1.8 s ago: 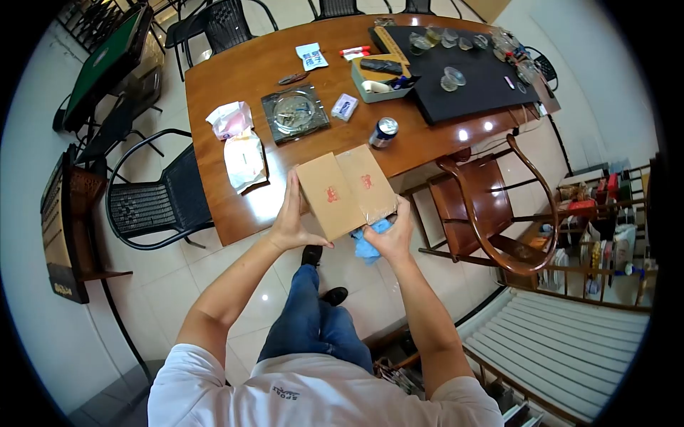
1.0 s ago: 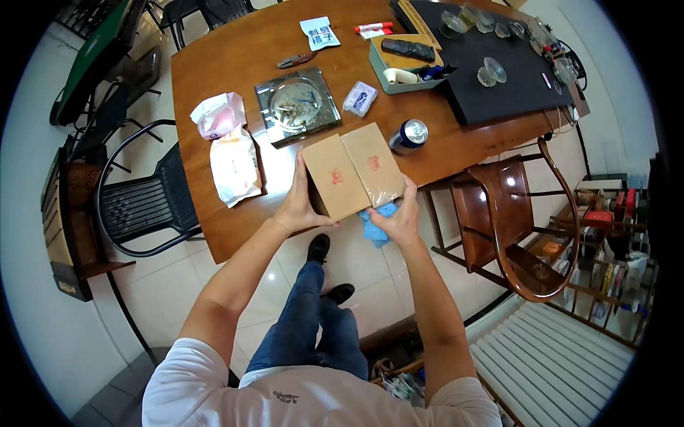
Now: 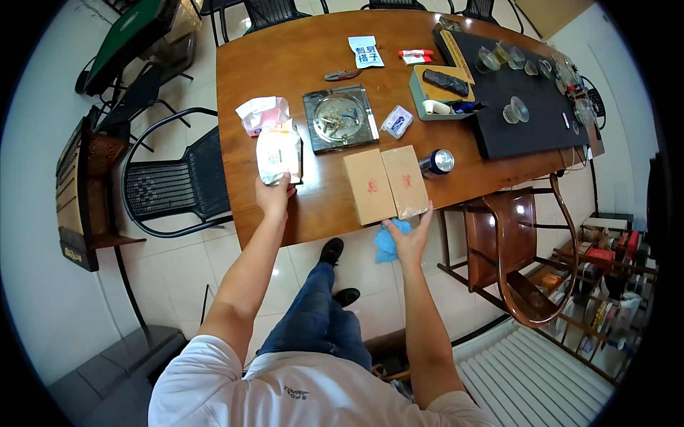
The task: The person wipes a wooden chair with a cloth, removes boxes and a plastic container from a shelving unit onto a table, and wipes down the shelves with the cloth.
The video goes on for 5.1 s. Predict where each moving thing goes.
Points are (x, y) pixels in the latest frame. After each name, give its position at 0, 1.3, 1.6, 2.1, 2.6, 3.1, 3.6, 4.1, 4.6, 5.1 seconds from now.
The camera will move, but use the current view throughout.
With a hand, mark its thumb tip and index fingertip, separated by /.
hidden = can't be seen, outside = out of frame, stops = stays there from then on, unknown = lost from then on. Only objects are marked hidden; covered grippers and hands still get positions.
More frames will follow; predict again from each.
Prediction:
blue cloth: (389, 241) (430, 183) (433, 183) (448, 283) outside outside hidden hidden hidden hidden
white pack of wipes: (279, 154) (279, 124) (279, 124) (279, 124) hidden hidden hidden hidden hidden hidden
blue drink can: (436, 163) (435, 139) (431, 127) (431, 127) hidden hidden hidden hidden hidden hidden
left hand: (287, 171)/(273, 170) (366, 215)/(352, 177) (368, 215)/(356, 180) (453, 274)/(449, 258) outside unknown
right hand: (386, 219)/(431, 199) (422, 149)/(440, 136) (431, 158)/(445, 146) (467, 279)/(464, 269) outside outside unknown

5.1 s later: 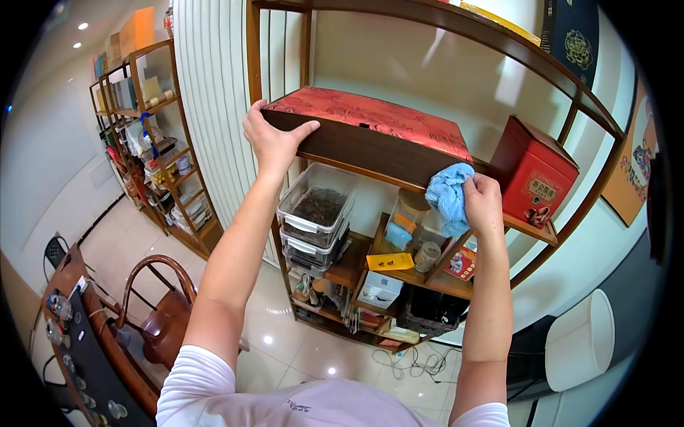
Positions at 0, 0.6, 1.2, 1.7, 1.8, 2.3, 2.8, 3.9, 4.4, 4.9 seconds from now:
blue cloth: (450, 196) (458, 199) (461, 215) (460, 223) (462, 223) (478, 225) (492, 283) (404, 359) outside outside
long red patterned box: (369, 132) (370, 136) (371, 144) (373, 145) (371, 146) (366, 155) (368, 223) outside outside outside
left hand: (312, 120)/(260, 99) (289, 109)/(257, 99) (289, 132)/(260, 144) (357, 119)/(356, 139) (361, 122)/(356, 139) (358, 143)/(357, 152) (357, 239)/(354, 237) outside outside outside
right hand: (465, 174)/(463, 180) (477, 178)/(477, 192) (481, 194)/(478, 198) (477, 199)/(474, 193) (479, 198)/(476, 192) (501, 202)/(489, 198) (514, 262)/(509, 237) (395, 356)/(360, 361) outside outside

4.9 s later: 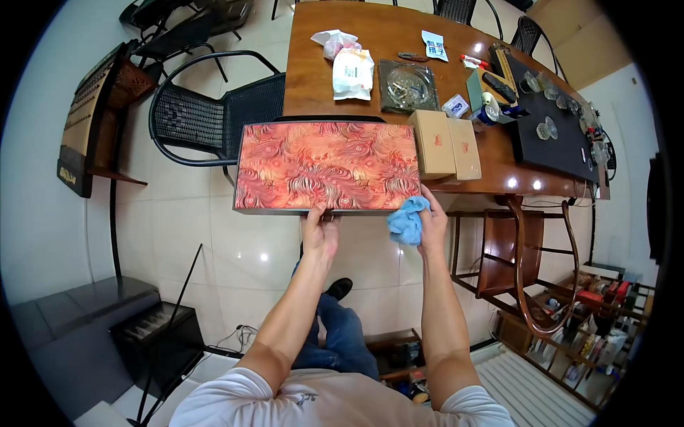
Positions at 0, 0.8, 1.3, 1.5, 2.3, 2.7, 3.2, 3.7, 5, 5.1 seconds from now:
blue cloth: (407, 220) (402, 220) (403, 221) (404, 220) (399, 219) (400, 218) (472, 289) outside hidden hidden
long red patterned box: (327, 167) (329, 162) (327, 161) (325, 162) (323, 159) (325, 157) (329, 152) stops
left hand: (319, 202)/(318, 198) (315, 203)/(317, 197) (315, 197)/(319, 196) (288, 205)/(305, 204) (247, 151)/(253, 149) (246, 146)/(243, 144) (485, 277)/(490, 244) outside unknown
right hand: (417, 202)/(420, 184) (412, 205)/(416, 182) (411, 205)/(415, 181) (413, 204)/(415, 178) (408, 202)/(413, 177) (412, 198)/(413, 189) (485, 291)/(486, 280) outside unknown

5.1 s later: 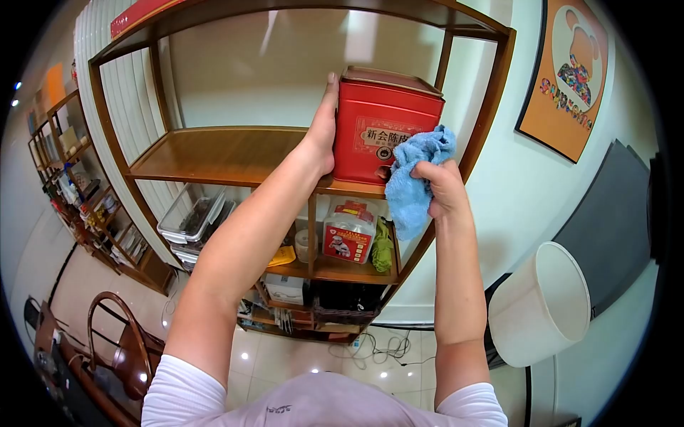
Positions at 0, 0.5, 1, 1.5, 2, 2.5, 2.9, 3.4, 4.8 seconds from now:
blue cloth: (416, 179) (408, 178) (223, 309) outside outside outside outside (187, 389) (120, 161)
red square tin: (387, 126) (364, 113) (116, 309) hidden hidden hidden hidden hidden hidden
left hand: (332, 68)/(372, 90) (281, 44)/(338, 64) (78, 398)/(73, 327) unknown
right hand: (413, 168)/(409, 145) (407, 167)/(401, 134) (232, 323)/(204, 300) outside outside outside outside (200, 396)/(177, 374) (112, 159)/(119, 146)

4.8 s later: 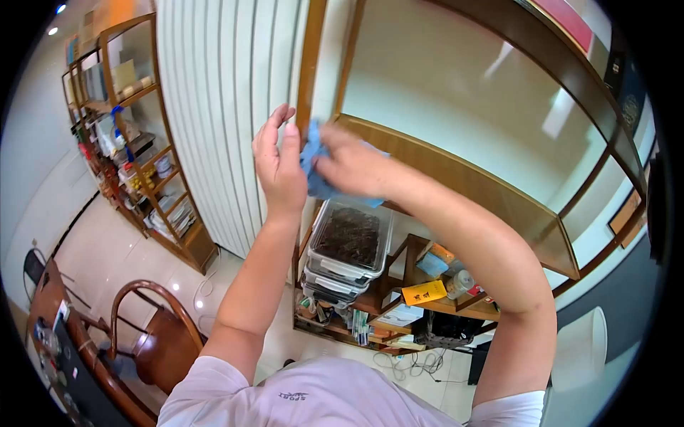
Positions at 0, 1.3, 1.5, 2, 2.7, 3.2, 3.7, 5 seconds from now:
blue cloth: (317, 162) (329, 114) (361, 137) (337, 119) (478, 179) (529, 228) (543, 234) (564, 241)
left hand: (289, 124)/(286, 105) (357, 137)/(360, 103) (358, 147)/(361, 102) (376, 165)/(371, 158) (382, 162)/(379, 152) (492, 207)/(486, 198) (485, 207)/(479, 197) (477, 200)/(479, 176)
right hand: (312, 157)/(307, 135) (343, 139)/(338, 134) (361, 141)/(355, 131) (350, 130)/(343, 118) (486, 194)/(476, 181) (545, 247)/(535, 239) (547, 244)/(540, 233) (569, 239)/(568, 242)

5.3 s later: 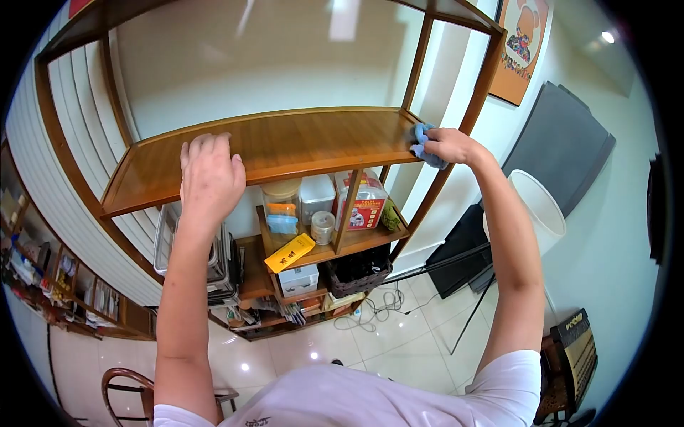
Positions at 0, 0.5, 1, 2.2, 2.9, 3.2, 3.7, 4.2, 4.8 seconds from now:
blue cloth: (426, 145) (291, 161) (422, 143) (407, 136) (156, 176) (106, 192) (172, 135) (392, 116) (397, 137)
left hand: (233, 153)/(226, 132) (232, 150)/(226, 131) (228, 151)/(223, 136) (227, 153)/(222, 136) (92, 203)/(74, 186) (89, 208)/(69, 202) (89, 201)/(70, 190) stops
right hand: (420, 142)/(432, 148) (324, 177)/(290, 155) (432, 136)/(424, 132) (423, 132)/(411, 120) (174, 173)/(155, 168) (112, 188)/(100, 181) (190, 135)/(181, 135) (404, 120)/(402, 118) (417, 140)/(401, 134)

